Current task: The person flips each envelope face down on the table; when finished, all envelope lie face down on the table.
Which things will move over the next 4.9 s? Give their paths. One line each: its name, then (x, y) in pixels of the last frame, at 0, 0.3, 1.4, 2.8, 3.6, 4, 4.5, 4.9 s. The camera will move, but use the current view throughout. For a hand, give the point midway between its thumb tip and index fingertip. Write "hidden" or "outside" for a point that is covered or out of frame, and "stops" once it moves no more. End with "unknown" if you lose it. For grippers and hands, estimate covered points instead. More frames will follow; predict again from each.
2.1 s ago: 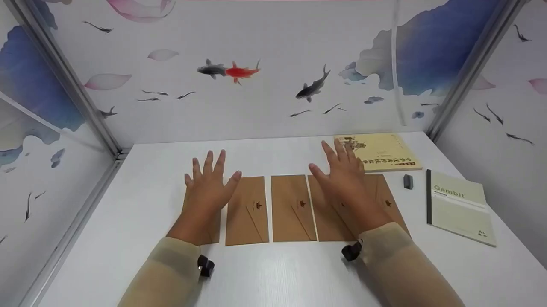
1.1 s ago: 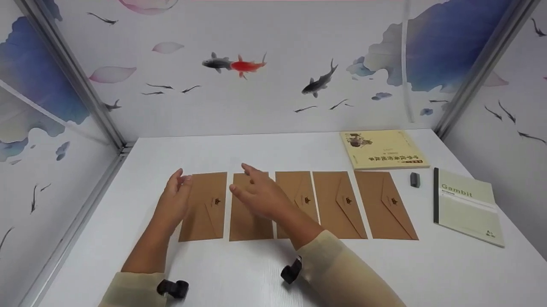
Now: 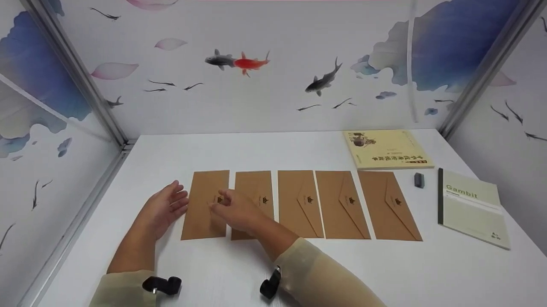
left hand: (186, 184) (191, 188) (211, 194) (241, 181) (244, 185) (242, 185) (240, 184) (254, 181)
right hand: (219, 197) (216, 199) (217, 190) (270, 181) (274, 186) (277, 186) (273, 189) (261, 189)

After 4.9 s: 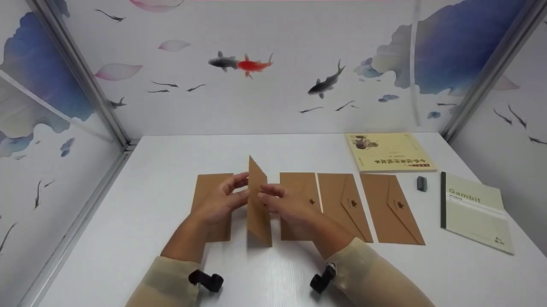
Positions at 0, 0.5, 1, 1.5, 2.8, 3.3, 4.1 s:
left hand: (256, 183) (262, 192) (256, 198) (250, 195) (292, 186) (288, 188) (292, 185)
right hand: (263, 191) (263, 185) (268, 188) (279, 194) (326, 187) (322, 190) (315, 193)

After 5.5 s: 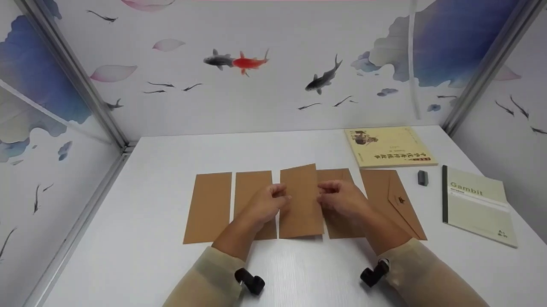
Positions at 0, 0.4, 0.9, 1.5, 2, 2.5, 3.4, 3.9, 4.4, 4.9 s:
brown paper envelope: (343, 203) (343, 203) (343, 203) (343, 203) (342, 203) (345, 201) (349, 195) (356, 195) (349, 202) (347, 203)
left hand: (292, 192) (292, 191) (320, 192) (338, 192) (335, 192) (331, 187) (356, 191) (352, 203) (347, 199) (346, 199)
right hand: (320, 191) (323, 191) (347, 179) (363, 186) (361, 188) (358, 189) (356, 174) (369, 176) (368, 187) (367, 187)

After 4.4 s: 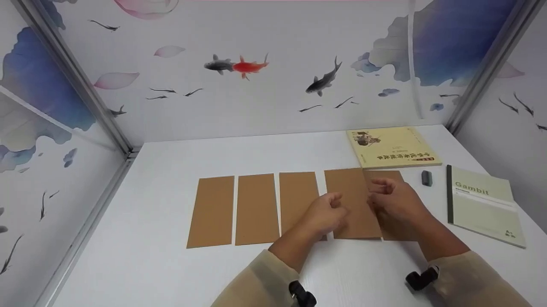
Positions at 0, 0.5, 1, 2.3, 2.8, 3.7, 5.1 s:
left hand: (350, 200) (349, 200) (372, 199) (381, 195) (378, 195) (399, 189) (394, 204)
right hand: (371, 188) (370, 189) (403, 182) (413, 190) (412, 190) (397, 184) (419, 195)

